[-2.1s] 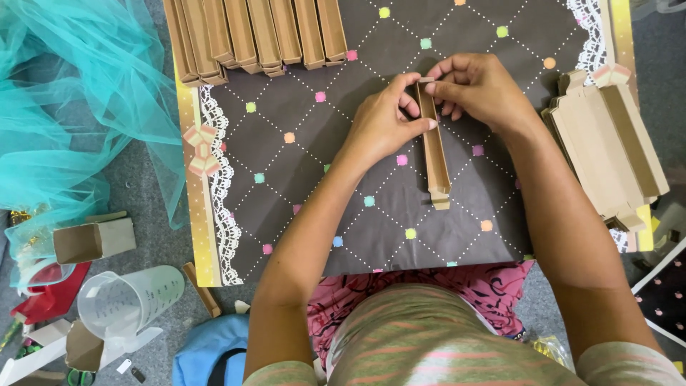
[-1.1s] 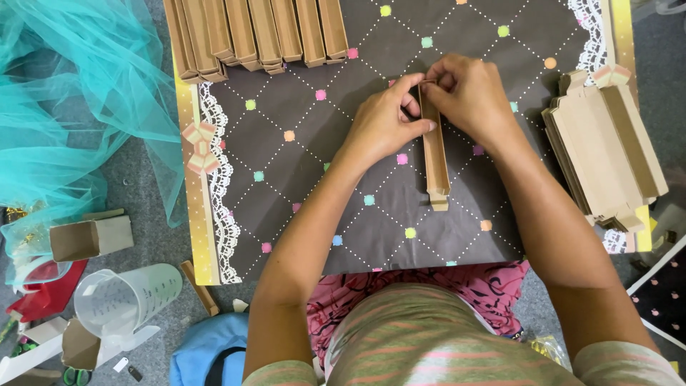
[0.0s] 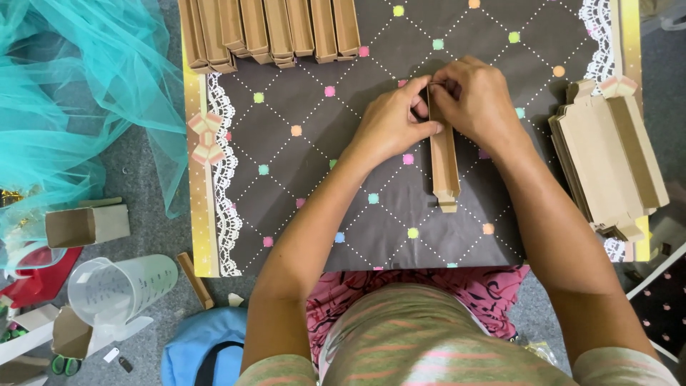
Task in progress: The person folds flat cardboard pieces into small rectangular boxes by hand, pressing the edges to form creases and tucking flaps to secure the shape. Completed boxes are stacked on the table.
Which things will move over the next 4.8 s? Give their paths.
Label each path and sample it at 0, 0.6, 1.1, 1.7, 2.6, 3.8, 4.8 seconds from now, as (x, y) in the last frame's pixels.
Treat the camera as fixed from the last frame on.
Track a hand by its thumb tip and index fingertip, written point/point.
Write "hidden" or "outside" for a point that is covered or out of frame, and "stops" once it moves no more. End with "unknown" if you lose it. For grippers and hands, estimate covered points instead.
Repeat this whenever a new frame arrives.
narrow brown cardboard box: (443, 143) (444, 143) (456, 109) (485, 100) (449, 85) (429, 129) (429, 131)
left hand: (439, 128)/(431, 81) (439, 129)/(432, 82) (422, 112)/(428, 88) (417, 110)/(426, 74) (448, 133)/(432, 91) (420, 119)/(432, 75) (433, 119)/(431, 73)
right hand: (438, 89)/(435, 87) (446, 88)/(434, 83) (435, 110)/(444, 86) (438, 109)/(442, 90) (461, 84)/(480, 55) (437, 80)/(446, 64) (428, 81)/(433, 82)

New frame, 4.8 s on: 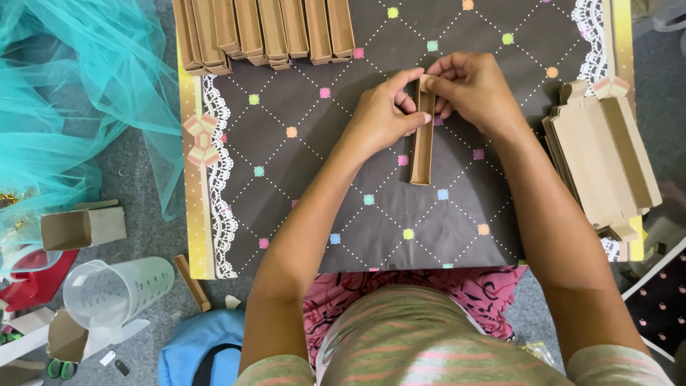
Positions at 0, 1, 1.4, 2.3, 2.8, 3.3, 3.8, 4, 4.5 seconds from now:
narrow brown cardboard box: (423, 131) (424, 130) (428, 132) (444, 98) (439, 92) (425, 90) (421, 95) (426, 81) (451, 68)
left hand: (426, 119)/(424, 74) (425, 118)/(424, 72) (427, 120)/(425, 73) (409, 105)/(412, 83) (413, 95)/(413, 96) (412, 97)/(412, 95) (422, 102)/(425, 102) (426, 106)/(433, 101) (427, 105)/(426, 103)
right hand: (421, 81)/(427, 82) (438, 78)/(429, 76) (439, 79)/(424, 76) (425, 108)/(424, 93) (422, 101)/(425, 94) (438, 104)/(443, 96) (465, 132)/(461, 121) (455, 133)/(457, 128) (440, 136)/(442, 112)

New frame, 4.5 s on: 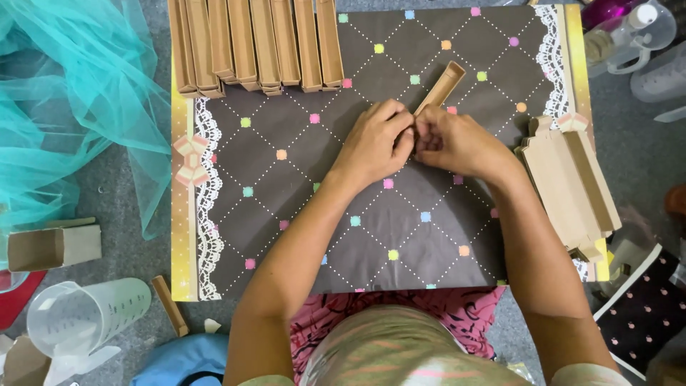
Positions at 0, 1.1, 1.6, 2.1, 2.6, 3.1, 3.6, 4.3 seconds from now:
narrow brown cardboard box: (431, 100) (414, 114) (399, 114) (410, 91) (441, 104) (423, 117) (415, 119) (396, 114)
left hand: (410, 132)/(409, 130) (393, 117)/(402, 116) (391, 122)/(404, 124) (405, 133)/(408, 132) (403, 133)/(397, 130) (406, 131)/(408, 126) (405, 128)/(408, 124) (395, 131)/(400, 132)
right hand: (422, 161)/(423, 139) (428, 125)/(432, 119) (440, 143)/(436, 134) (411, 149)/(416, 141) (425, 127)/(424, 119) (418, 131)/(421, 125) (421, 134)/(425, 128) (441, 160)/(429, 143)

